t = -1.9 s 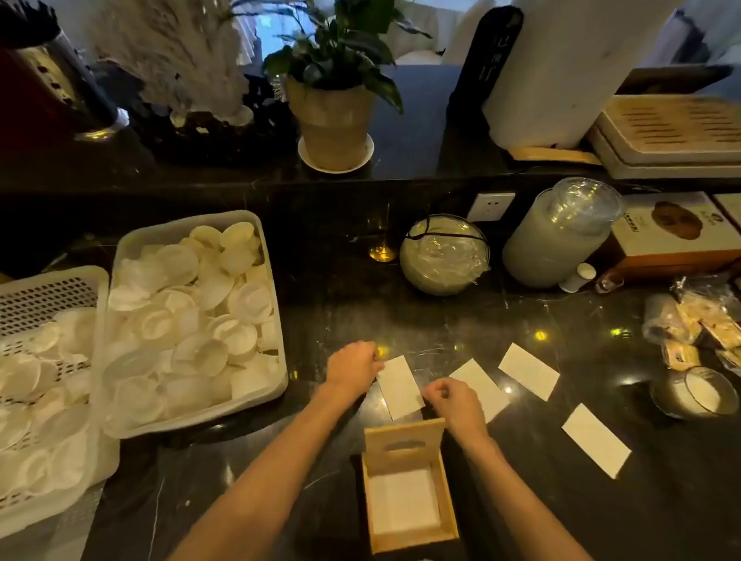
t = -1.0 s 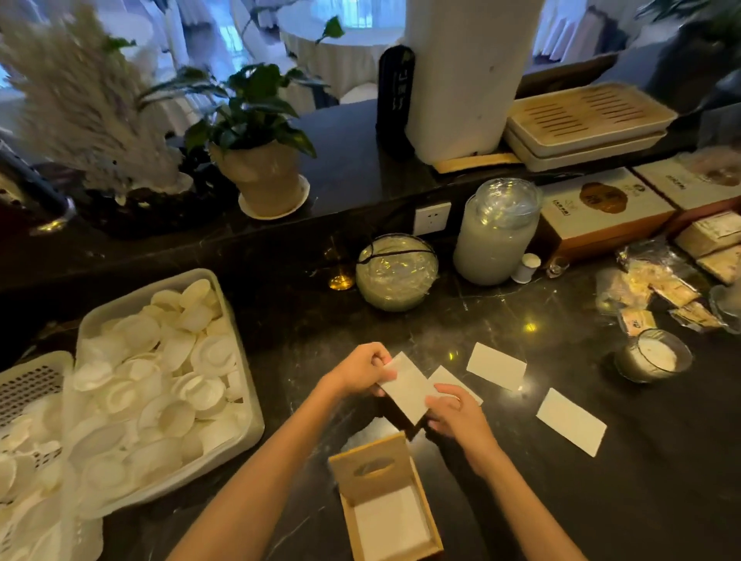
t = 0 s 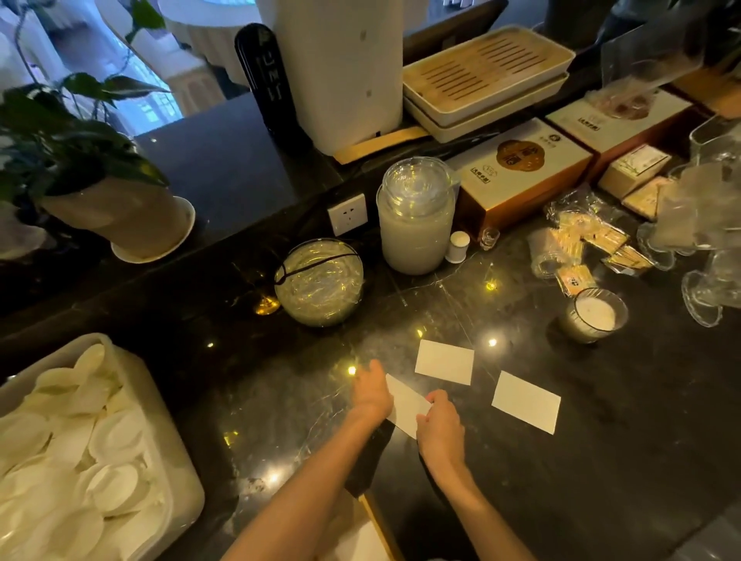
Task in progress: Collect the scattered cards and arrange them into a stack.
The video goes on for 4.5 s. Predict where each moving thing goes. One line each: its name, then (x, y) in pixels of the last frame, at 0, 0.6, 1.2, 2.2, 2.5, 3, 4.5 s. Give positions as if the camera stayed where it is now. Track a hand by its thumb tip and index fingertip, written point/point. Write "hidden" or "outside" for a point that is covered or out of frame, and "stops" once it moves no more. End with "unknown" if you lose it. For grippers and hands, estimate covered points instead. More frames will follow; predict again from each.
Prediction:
white card: (406, 406) (436, 389) (451, 359) (526, 462) (539, 400) (530, 421) (483, 459)
left hand: (384, 393)/(379, 373) (418, 383)/(414, 374) (432, 356)/(425, 340) (499, 442)/(500, 430) (520, 398)/(513, 378) (512, 424)/(514, 412) (471, 484)/(468, 450)
right hand: (416, 416)/(426, 399) (451, 396)/(460, 381) (462, 363)/(473, 347) (551, 475)/(555, 454) (567, 407)/(563, 393) (554, 421)/(545, 401) (502, 460)/(476, 428)

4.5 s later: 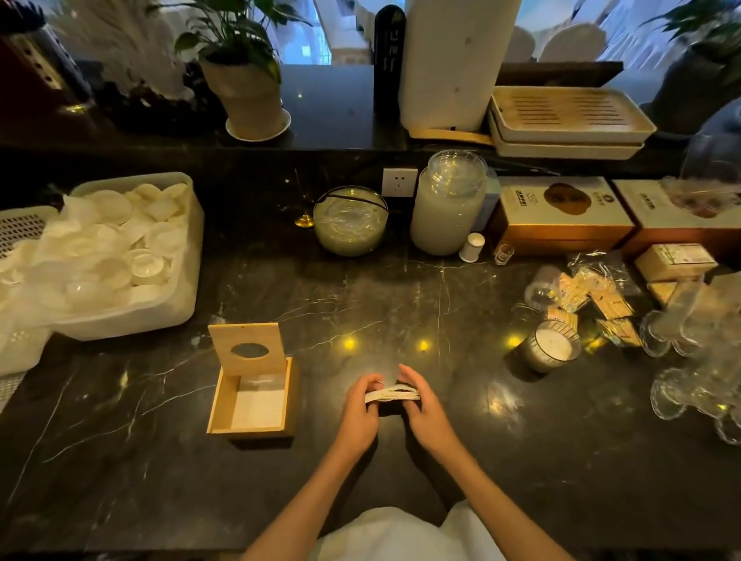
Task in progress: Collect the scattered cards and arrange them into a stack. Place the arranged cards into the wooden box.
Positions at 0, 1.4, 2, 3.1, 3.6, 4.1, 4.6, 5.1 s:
white card: (391, 393) (402, 388) (391, 414) (306, 386) (255, 391) (252, 409) stops
left hand: (373, 406)/(384, 380) (384, 387)/(382, 370) (371, 393)/(377, 363) (225, 402)/(227, 365) (223, 417)/(226, 365) stops
right hand: (406, 403)/(400, 369) (425, 382)/(429, 363) (398, 411)/(389, 387) (296, 396)/(302, 378) (254, 377)/(243, 358) (260, 401)/(248, 389) (257, 409)/(254, 398) (257, 410)/(257, 389)

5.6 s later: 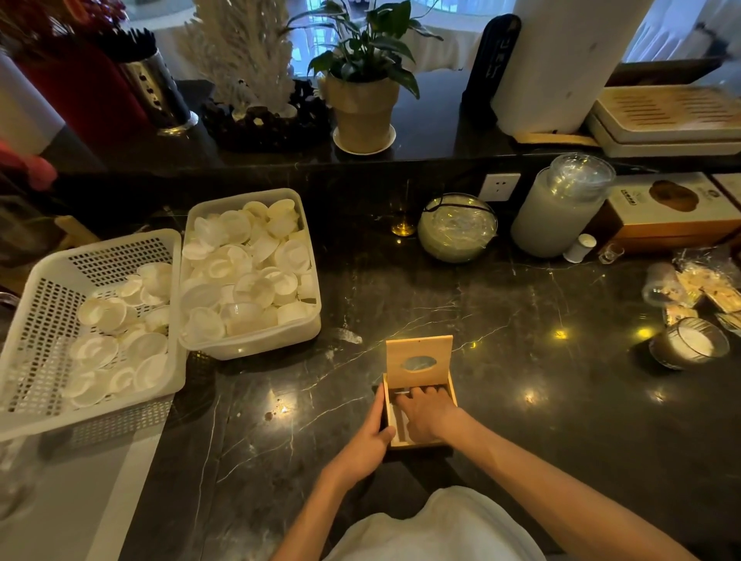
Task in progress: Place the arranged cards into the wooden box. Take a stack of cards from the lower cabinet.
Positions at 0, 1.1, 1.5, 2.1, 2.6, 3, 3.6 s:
white card: (401, 425) (423, 417) (422, 419) (412, 425) stops
left hand: (397, 427)/(387, 375) (393, 412)/(390, 405) (396, 413)/(393, 409) (396, 396)/(397, 390) (381, 390)/(412, 389) (376, 437)/(375, 417) outside/(374, 509)
right hand: (412, 429)/(404, 401) (449, 411)/(445, 396) (443, 410)/(440, 392) (444, 392)/(450, 378) (467, 387)/(430, 388) (463, 441)/(466, 421) (462, 554)/(470, 497)

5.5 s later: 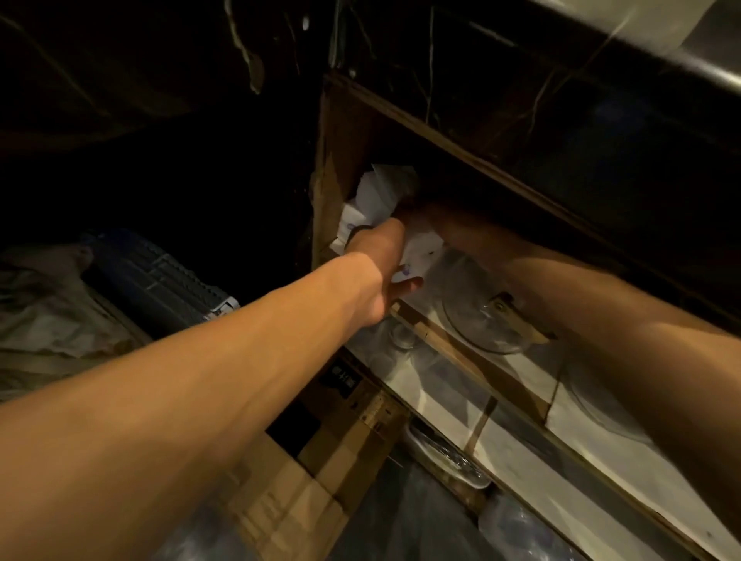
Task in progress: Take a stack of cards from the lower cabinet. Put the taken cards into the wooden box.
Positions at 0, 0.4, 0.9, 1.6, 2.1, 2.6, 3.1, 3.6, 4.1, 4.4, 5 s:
thick stack of white cards: (386, 191) (384, 245) (219, 511) hidden hidden hidden outside hidden outside outside hidden
right hand: (395, 218)/(399, 219) (373, 228)/(383, 244) (396, 321)/(332, 337) unknown

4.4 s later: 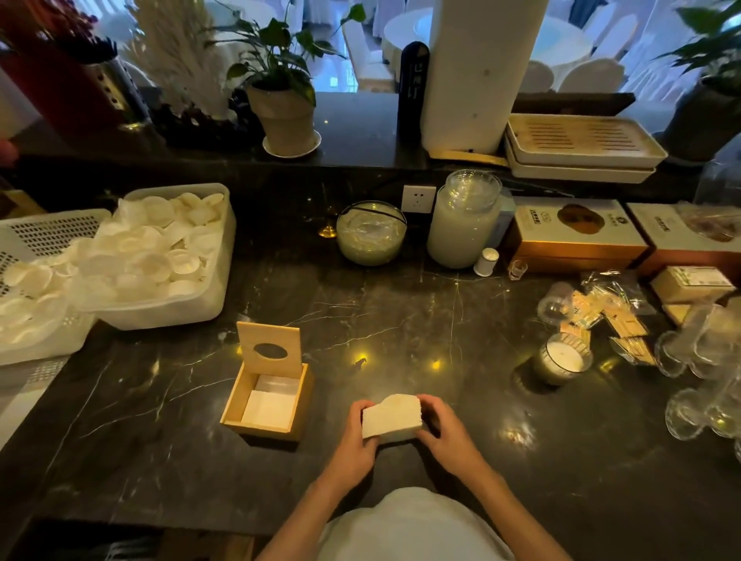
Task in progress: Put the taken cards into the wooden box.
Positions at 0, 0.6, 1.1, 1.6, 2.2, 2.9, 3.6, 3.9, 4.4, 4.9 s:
thick stack of white cards: (391, 418) (385, 431) (315, 454) (293, 383) (227, 378) (239, 397) (238, 399) (242, 398) (242, 400) (225, 391)
left hand: (383, 438)/(376, 404) (377, 425)/(373, 412) (311, 415)/(315, 414) (241, 379)/(247, 357) (233, 386)/(243, 360) (218, 371)/(237, 360) (232, 394)/(241, 363) (235, 395)/(243, 363) (235, 397)/(243, 365) (234, 395)/(249, 372)
right hand: (412, 430)/(412, 402) (390, 419)/(393, 382) (324, 446)/(327, 445) (310, 390)/(302, 384) (252, 387)/(257, 358) (257, 397)/(264, 385) (240, 387)/(262, 384) (253, 398)/(269, 383) (261, 403)/(264, 383) (271, 382)/(267, 371)

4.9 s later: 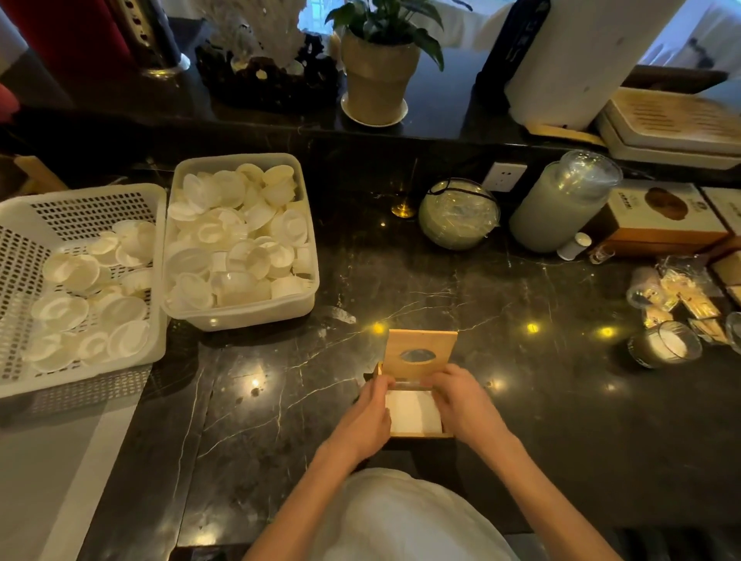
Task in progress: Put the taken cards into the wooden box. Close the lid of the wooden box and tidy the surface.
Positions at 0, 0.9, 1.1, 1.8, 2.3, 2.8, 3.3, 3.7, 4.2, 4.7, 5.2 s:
thick stack of white cards: (413, 413) (427, 416) (425, 416) (429, 418) (435, 412) stops
left hand: (391, 407)/(397, 381) (388, 422)/(390, 401) (388, 423)/(389, 401) (403, 427)/(401, 405) (399, 390)/(388, 373) (386, 348)/(415, 361) (401, 405)/(391, 353) (399, 406)/(393, 354) (399, 406)/(393, 357) (400, 406)/(392, 358) (410, 404)/(419, 388)
right hand: (430, 393)/(418, 379) (442, 423)/(431, 397) (437, 423)/(431, 398) (429, 429)/(428, 399) (483, 380)/(464, 372) (480, 353)/(440, 353) (424, 392)/(424, 380) (413, 412)/(411, 404) (419, 415)/(409, 394) (410, 409)/(409, 396) (431, 410)/(429, 412)

